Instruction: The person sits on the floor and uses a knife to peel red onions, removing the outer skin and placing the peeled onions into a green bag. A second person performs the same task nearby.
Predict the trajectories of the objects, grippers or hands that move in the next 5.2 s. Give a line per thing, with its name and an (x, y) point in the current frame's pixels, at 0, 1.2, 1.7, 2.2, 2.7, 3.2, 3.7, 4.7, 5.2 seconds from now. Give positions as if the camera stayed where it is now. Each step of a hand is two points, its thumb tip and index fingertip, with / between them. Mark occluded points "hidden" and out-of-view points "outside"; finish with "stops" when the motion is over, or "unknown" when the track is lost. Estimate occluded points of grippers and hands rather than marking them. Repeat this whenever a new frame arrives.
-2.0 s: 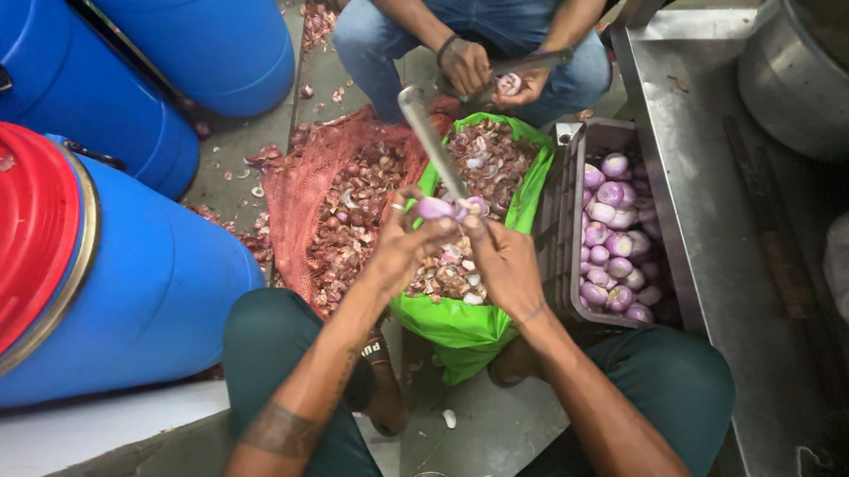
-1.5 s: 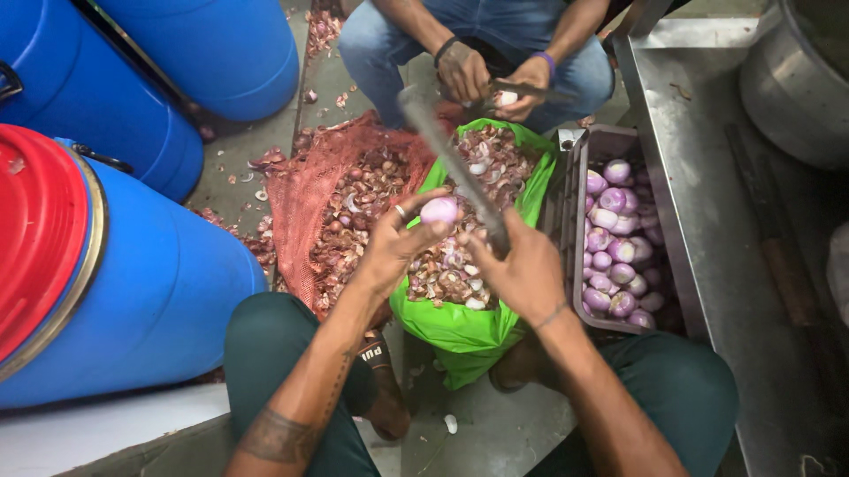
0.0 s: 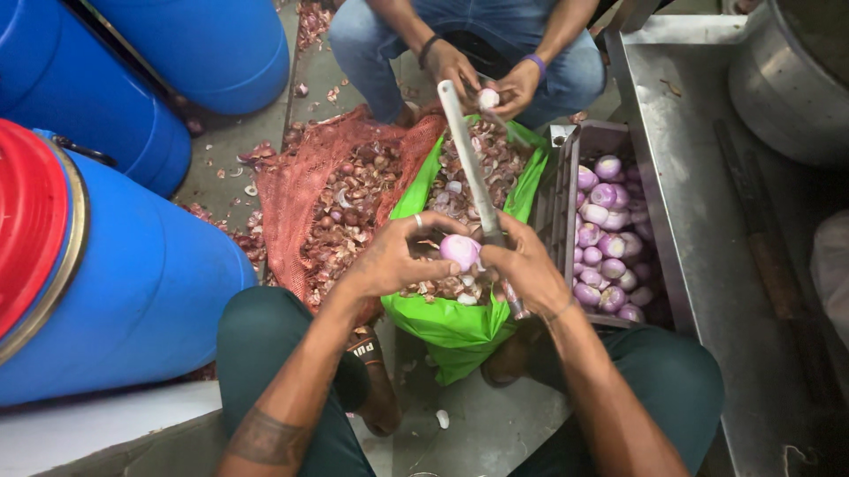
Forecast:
long steel knife: (472, 172) (438, 184) (416, 201) (481, 154) (602, 162) (517, 162) (514, 165) (463, 205) (463, 210)
larger purple onion: (459, 252) (450, 255) (445, 259) (415, 232) (580, 201) hidden hidden hidden hidden
left hand: (454, 271)/(462, 235) (444, 268)/(448, 243) (439, 253)/(452, 248) (416, 230)/(412, 227) (589, 235)/(587, 192) (294, 254)/(287, 265) (290, 234)/(298, 247) (367, 260)/(344, 234) (356, 234)/(341, 236)
right hand: (480, 255)/(470, 227) (473, 253)/(473, 226) (456, 265)/(474, 244) (498, 229)/(506, 200) (549, 214)/(570, 181) (522, 242)/(523, 211) (522, 244)/(522, 221) (497, 264)/(509, 246) (502, 269)/(508, 245)

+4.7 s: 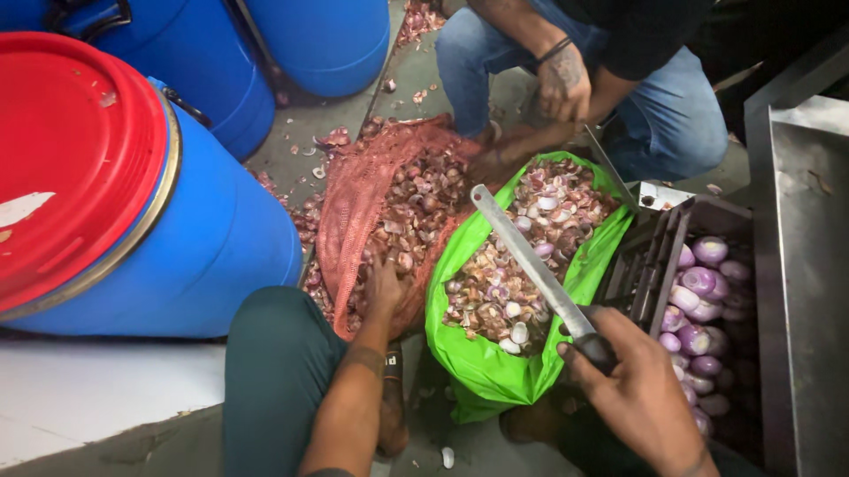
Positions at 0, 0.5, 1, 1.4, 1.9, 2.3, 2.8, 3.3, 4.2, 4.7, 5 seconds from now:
long steel knife: (541, 276) (540, 281) (581, 271) (556, 275) (546, 281) (558, 293) (551, 253) (552, 239) (545, 241) (606, 247) (556, 241)
small red onion: hidden hidden hidden hidden hidden (418, 244) (510, 295) (517, 298) (510, 292) (506, 286) (514, 295)
left hand: (409, 279)/(393, 247) (407, 254)/(391, 251) (504, 249)/(489, 224) (400, 275)/(393, 264) (397, 244)/(387, 249) (417, 225)/(429, 227) (502, 294)/(513, 278) (514, 314)/(523, 284) (506, 290)/(512, 272) (493, 284)/(512, 267) (509, 301)/(523, 277)
right hand: (564, 352)/(582, 336) (568, 360)/(580, 334) (593, 356)/(610, 349) (577, 353)/(594, 332) (570, 359)/(582, 342) (570, 368)/(583, 333) (526, 316)/(533, 298) (524, 304)/(529, 292) (532, 313)/(541, 303) (579, 305)/(590, 306) (536, 312)/(541, 295)

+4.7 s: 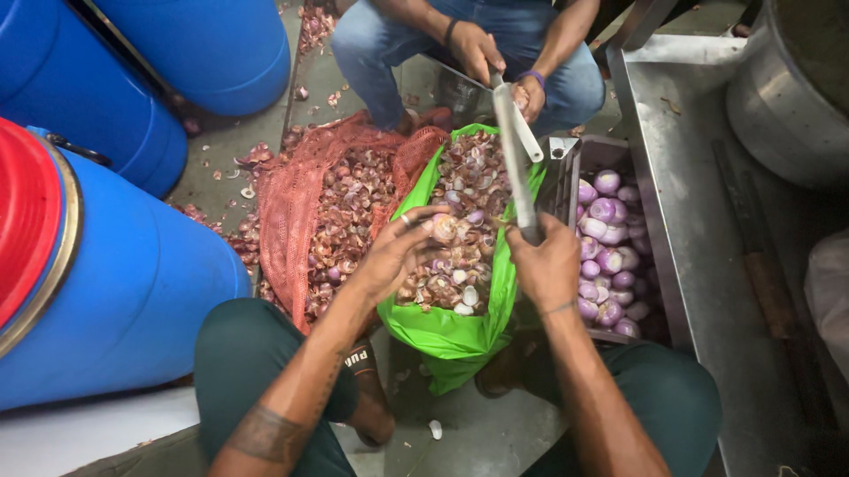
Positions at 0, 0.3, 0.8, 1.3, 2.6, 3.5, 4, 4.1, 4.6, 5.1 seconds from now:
long steel knife: (517, 170) (471, 172) (482, 182) (480, 169) (451, 192) (449, 192) (443, 190) (448, 185) (487, 177) (449, 185)
small red onion: (442, 228) (450, 233) (438, 224) (448, 242) (456, 240) (456, 242) (462, 239) (461, 238) (438, 219) (455, 238)
left hand: (428, 228)/(444, 211) (445, 238)/(455, 217) (436, 229)/(432, 211) (447, 250)/(445, 225) (439, 249)/(458, 218) (446, 246)/(460, 225) (454, 248)/(460, 223) (456, 245)/(457, 218) (438, 238)/(435, 202) (446, 254)/(459, 221)
right hand: (508, 227)/(518, 227) (469, 239)/(472, 226) (483, 242)/(498, 240) (474, 245)/(481, 241) (456, 258)/(475, 244) (460, 259)/(458, 245) (467, 241)/(468, 267) (471, 237)/(470, 264) (485, 234)/(500, 237) (465, 248)/(462, 248)

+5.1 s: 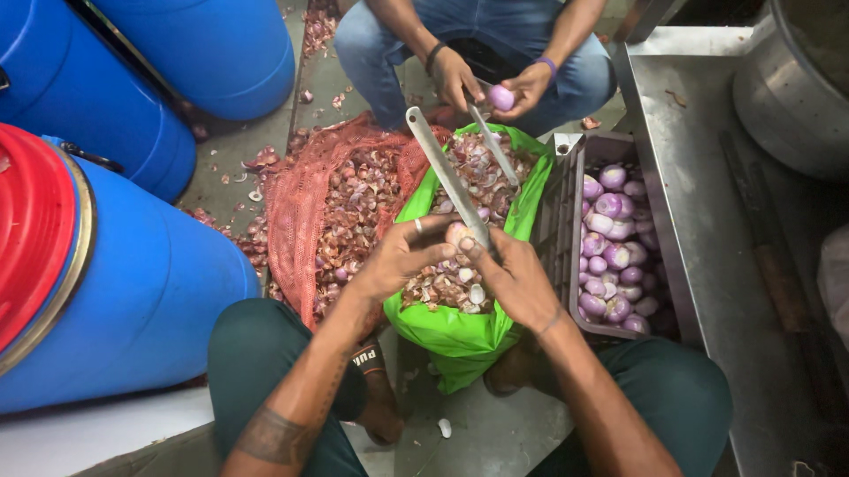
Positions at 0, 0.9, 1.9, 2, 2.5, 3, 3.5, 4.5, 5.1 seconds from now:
long steel knife: (452, 183) (446, 183) (467, 179) (475, 177) (446, 198) (446, 198) (458, 188) (447, 197) (519, 159)
small red onion: (459, 236) (457, 236) (449, 224) (450, 223) (455, 233) (455, 233) (445, 234) (446, 220) (456, 233)
left hand: (450, 251)/(463, 219) (445, 231)/(454, 217) (454, 244)/(444, 200) (453, 245)/(447, 202) (454, 252)/(459, 216) (453, 248)/(463, 217) (450, 256)/(452, 218) (431, 217)/(444, 198) (441, 230)/(453, 211)
right hand: (469, 245)/(467, 246) (474, 234)/(473, 266) (489, 226)/(493, 242) (492, 223)/(494, 242) (468, 249)/(492, 247) (470, 241)/(475, 247) (485, 237)/(495, 277) (485, 236)/(489, 263) (532, 205)/(535, 253)

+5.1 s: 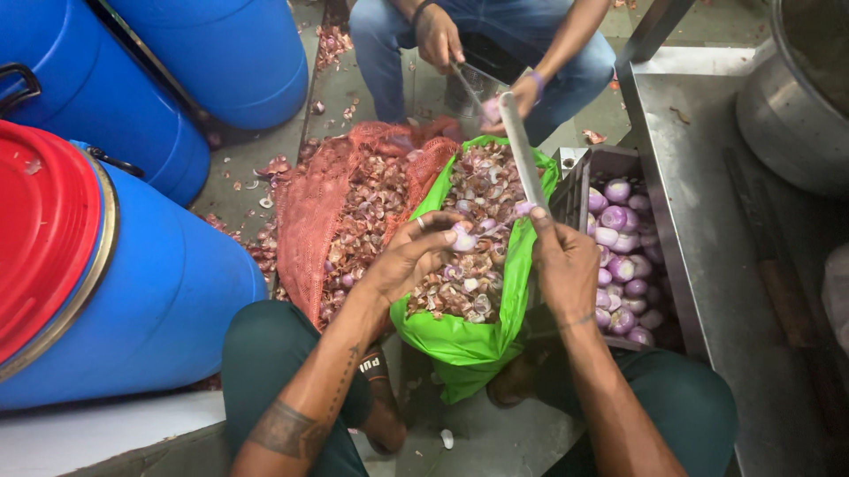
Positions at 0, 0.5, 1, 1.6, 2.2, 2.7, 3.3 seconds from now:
long steel knife: (525, 166) (552, 159) (460, 203) (455, 207) (465, 197) (480, 186) (575, 136)
small red onion: (462, 237) (455, 242) (461, 240) (443, 220) (455, 230) (446, 223) hidden
left hand: (447, 233)/(459, 216) (447, 234)/(462, 223) (448, 239)/(467, 225) (426, 224)/(442, 204) (436, 231)/(461, 228) (429, 228)/(451, 226) (578, 254)/(575, 237)
right hand: (537, 211)/(539, 258) (552, 206)/(546, 255) (485, 251)/(489, 248) (489, 247)/(495, 267) (482, 241)/(489, 241) (514, 220)/(508, 240) (562, 200)/(563, 228)

